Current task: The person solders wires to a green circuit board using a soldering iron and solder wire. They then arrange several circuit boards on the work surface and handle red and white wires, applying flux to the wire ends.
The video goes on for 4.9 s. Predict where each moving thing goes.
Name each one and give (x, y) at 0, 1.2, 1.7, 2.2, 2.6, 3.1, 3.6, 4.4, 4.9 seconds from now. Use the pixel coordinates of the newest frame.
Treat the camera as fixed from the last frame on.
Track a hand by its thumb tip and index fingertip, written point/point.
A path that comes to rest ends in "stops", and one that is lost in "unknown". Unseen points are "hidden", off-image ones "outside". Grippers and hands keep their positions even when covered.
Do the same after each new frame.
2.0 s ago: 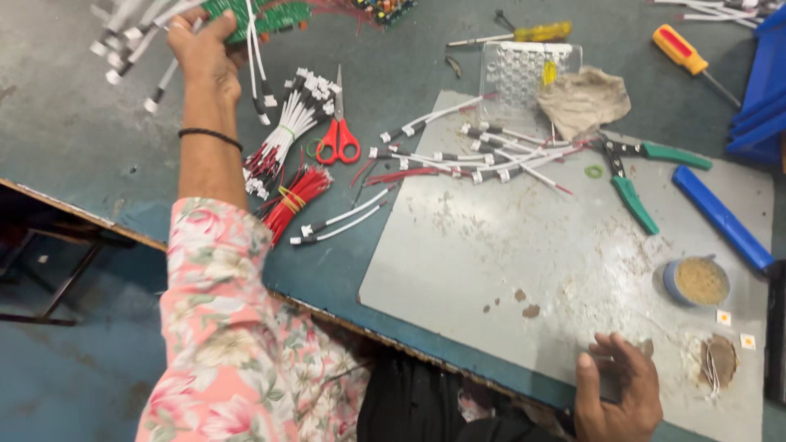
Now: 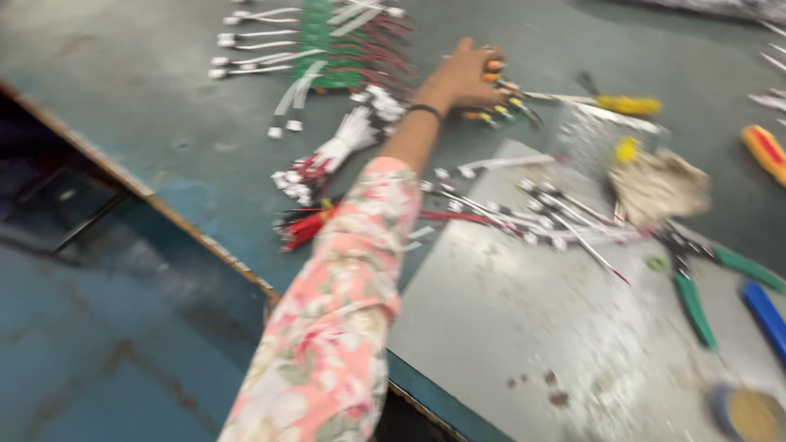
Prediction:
small two-section green circuit board: hidden outside outside outside outside outside (615, 432) outside outside
left hand: (511, 100)/(506, 60) (559, 344)/(597, 323) (557, 352)/(590, 333) (554, 357)/(591, 342) (556, 360)/(592, 345) (556, 359)/(591, 345) (564, 357)/(593, 333) (572, 360)/(604, 338) (572, 329)/(593, 317)
right hand: (604, 419)/(616, 415) outside/(734, 418) outside/(673, 406) outside/(653, 395) outside/(643, 398) outside/(639, 403) (619, 409)/(627, 371) outside outside/(663, 418)

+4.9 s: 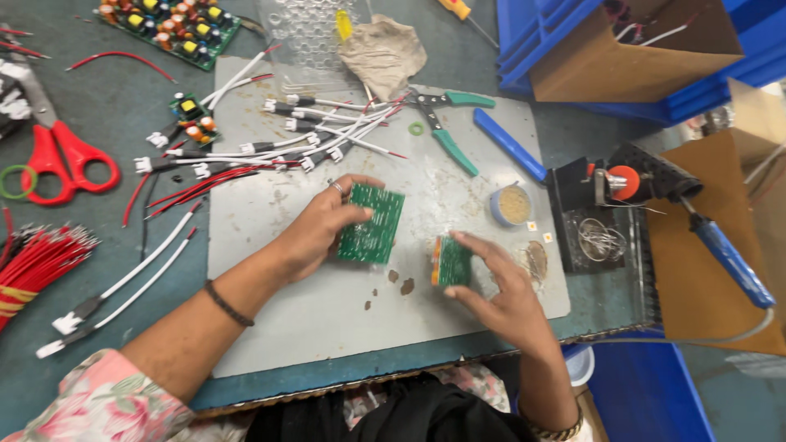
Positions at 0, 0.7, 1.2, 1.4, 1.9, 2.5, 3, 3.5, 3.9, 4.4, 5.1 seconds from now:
medium three-section green circuit board: (371, 225) (371, 221) (374, 218) (372, 219) (369, 221) (390, 203) (447, 214) (451, 208) (411, 220) (429, 226) (429, 226)
small two-section green circuit board: (452, 262) (443, 260) (477, 284) (475, 289) (441, 268) (425, 285) stops
tiny single green circuit board: (193, 118) (193, 118) (193, 118) (193, 118) (193, 118) (193, 118) (193, 118) (193, 118) (193, 118) (156, 100) (391, 244)
left hand: (369, 213)/(382, 188) (366, 204)/(381, 184) (369, 202)/(383, 183) (369, 204)/(382, 185) (365, 202)/(380, 183) (360, 222)/(375, 157) (339, 228)/(403, 193) (318, 205)/(387, 182) (4, 23)/(31, 37) (185, 110)/(137, 80) (387, 272)/(386, 230)
right hand: (450, 297)/(461, 239) (435, 289)/(437, 254) (494, 312)/(498, 282) (494, 311)/(495, 287) (436, 297)/(441, 252) (388, 255)/(390, 155) (452, 270)/(423, 177) (452, 277)/(430, 165) (394, 266)/(396, 176) (388, 237)/(388, 178) (411, 260)/(408, 221)

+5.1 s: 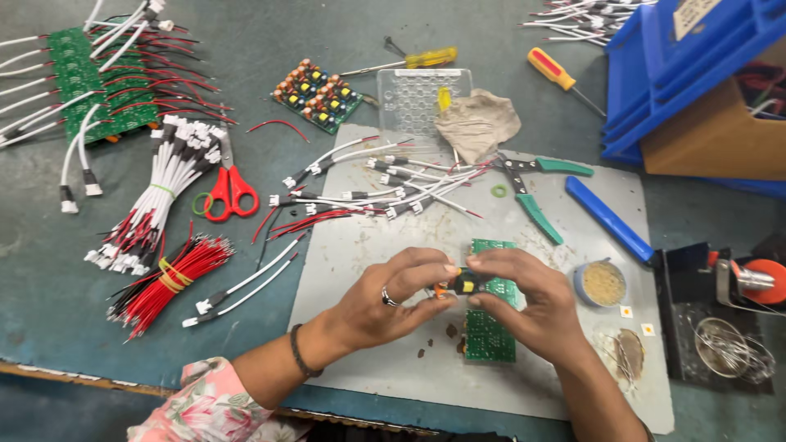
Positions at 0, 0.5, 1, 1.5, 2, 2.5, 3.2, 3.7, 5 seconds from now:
tiny single green circuit board: (458, 284) (461, 283) (465, 273) (518, 217) (508, 229) (496, 236) (497, 238) (499, 237) (501, 263)
left hand: (449, 305)/(448, 266) (447, 307)/(457, 276) (454, 299)/(451, 248) (478, 352)/(507, 301) (483, 370)/(503, 301) (481, 374)/(497, 311) (483, 374)/(499, 310) (483, 374)/(498, 311) outside/(412, 441)
right hand: (475, 302)/(474, 265) (486, 270)/(471, 258) (471, 297)/(470, 262) (518, 234)/(521, 210) (509, 246)/(509, 228) (497, 253)/(493, 231) (505, 246)/(496, 234) (505, 248)/(495, 234) (519, 238)/(508, 230)

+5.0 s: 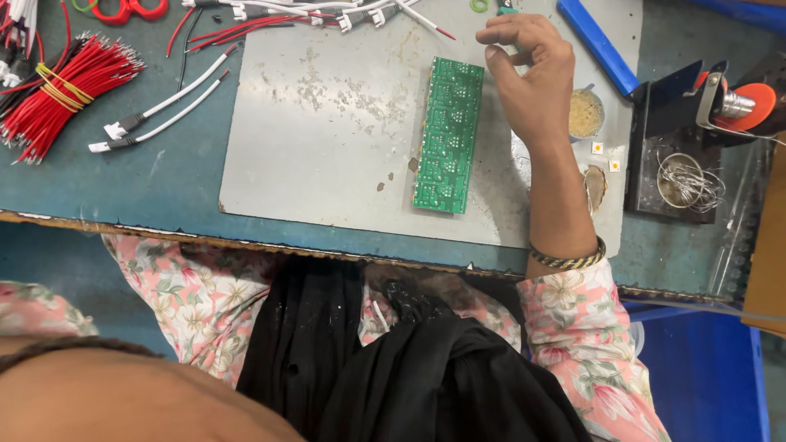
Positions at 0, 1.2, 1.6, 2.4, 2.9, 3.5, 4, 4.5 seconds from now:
large six-section green circuit board panel: outside outside outside outside outside outside (350, 156) (384, 168)
left hand: (281, 311)/(302, 247) (431, 245)/(429, 231) (382, 194)/(383, 183) outside outside outside (307, 48)/(369, 119) (340, 141)/(348, 72)
right hand: (495, 51)/(483, 37) (496, 56)/(487, 29) (403, 129)/(437, 53) (422, 130)/(440, 63) (422, 134)/(442, 68) (465, 121)/(510, 40) (428, 167)/(450, 76) (434, 179)/(434, 131)

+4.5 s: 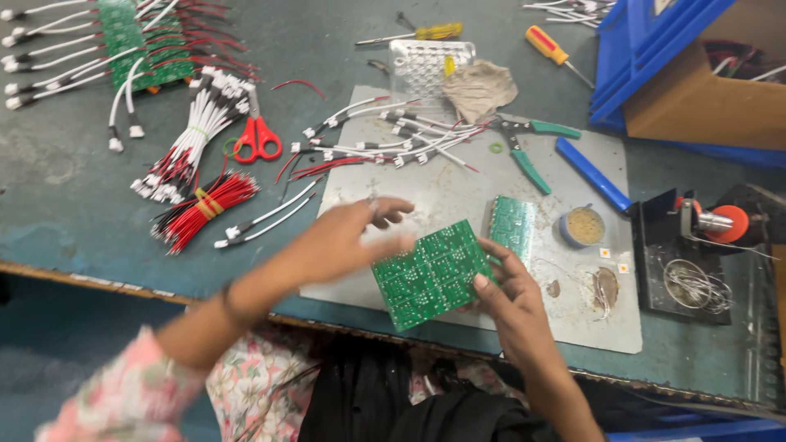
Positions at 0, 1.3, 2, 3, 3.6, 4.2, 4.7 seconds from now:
large six-section green circuit board panel: (432, 275) (398, 270) (428, 254) (451, 265) stops
left hand: (414, 248)/(413, 205) (344, 251)/(419, 264) (412, 297)/(431, 245) (436, 306)/(455, 256) (438, 306)/(457, 253) (441, 302)/(458, 249) (443, 301)/(461, 248)
right hand: (478, 278)/(475, 243) (549, 306)/(530, 263) (555, 321)/(573, 301) (542, 314)/(558, 299) stops

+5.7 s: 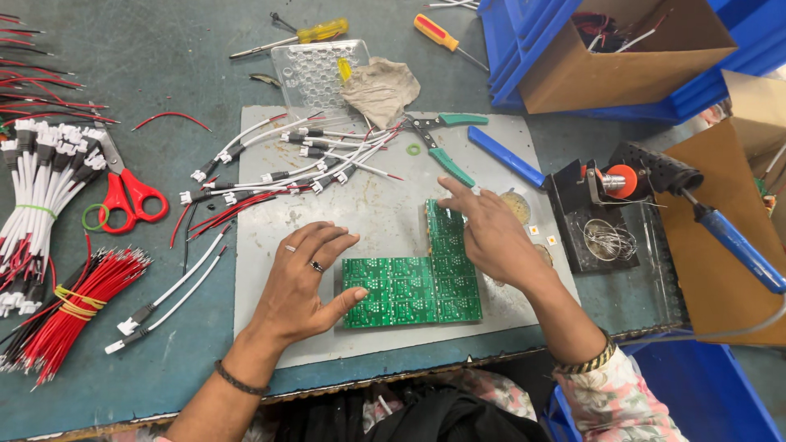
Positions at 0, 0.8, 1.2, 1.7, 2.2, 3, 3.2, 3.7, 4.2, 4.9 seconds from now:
tiny single green circuit board: (443, 209) (396, 222) (403, 244) (405, 246) (402, 247) (404, 245) (406, 246) (408, 248) (402, 243) (402, 243)
left hand: (366, 294)/(353, 237) (361, 290)/(355, 241) (364, 292)/(361, 239) (368, 294)/(363, 239) (379, 318)/(377, 250) (401, 303)/(382, 242) (405, 311)/(384, 247) (413, 322)/(386, 253) (408, 320)/(391, 250) (409, 312)/(392, 246)
right hand: (472, 224)/(441, 178) (436, 240)/(387, 198) (444, 257)/(396, 219) (444, 261)/(398, 220) (437, 261)/(397, 216) (463, 279)/(468, 230) (456, 278)/(458, 234) (451, 278)/(453, 236) (453, 286)/(467, 239) (440, 301)/(459, 255)

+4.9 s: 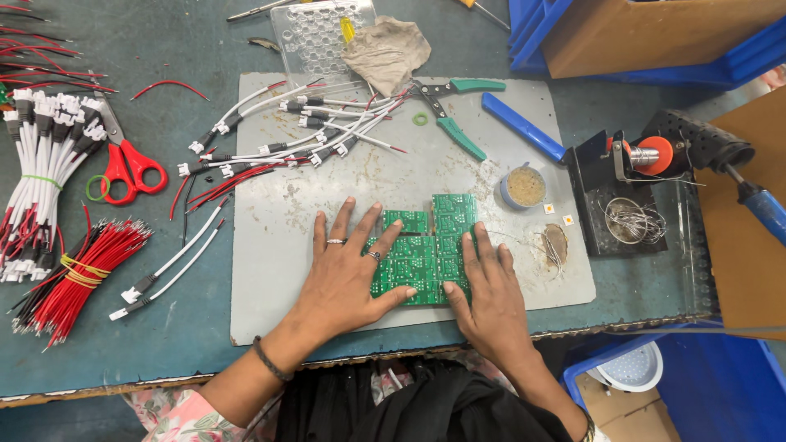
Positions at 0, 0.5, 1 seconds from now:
right hand: (446, 282)/(469, 235) (448, 284)/(468, 235) (455, 278)/(484, 229)

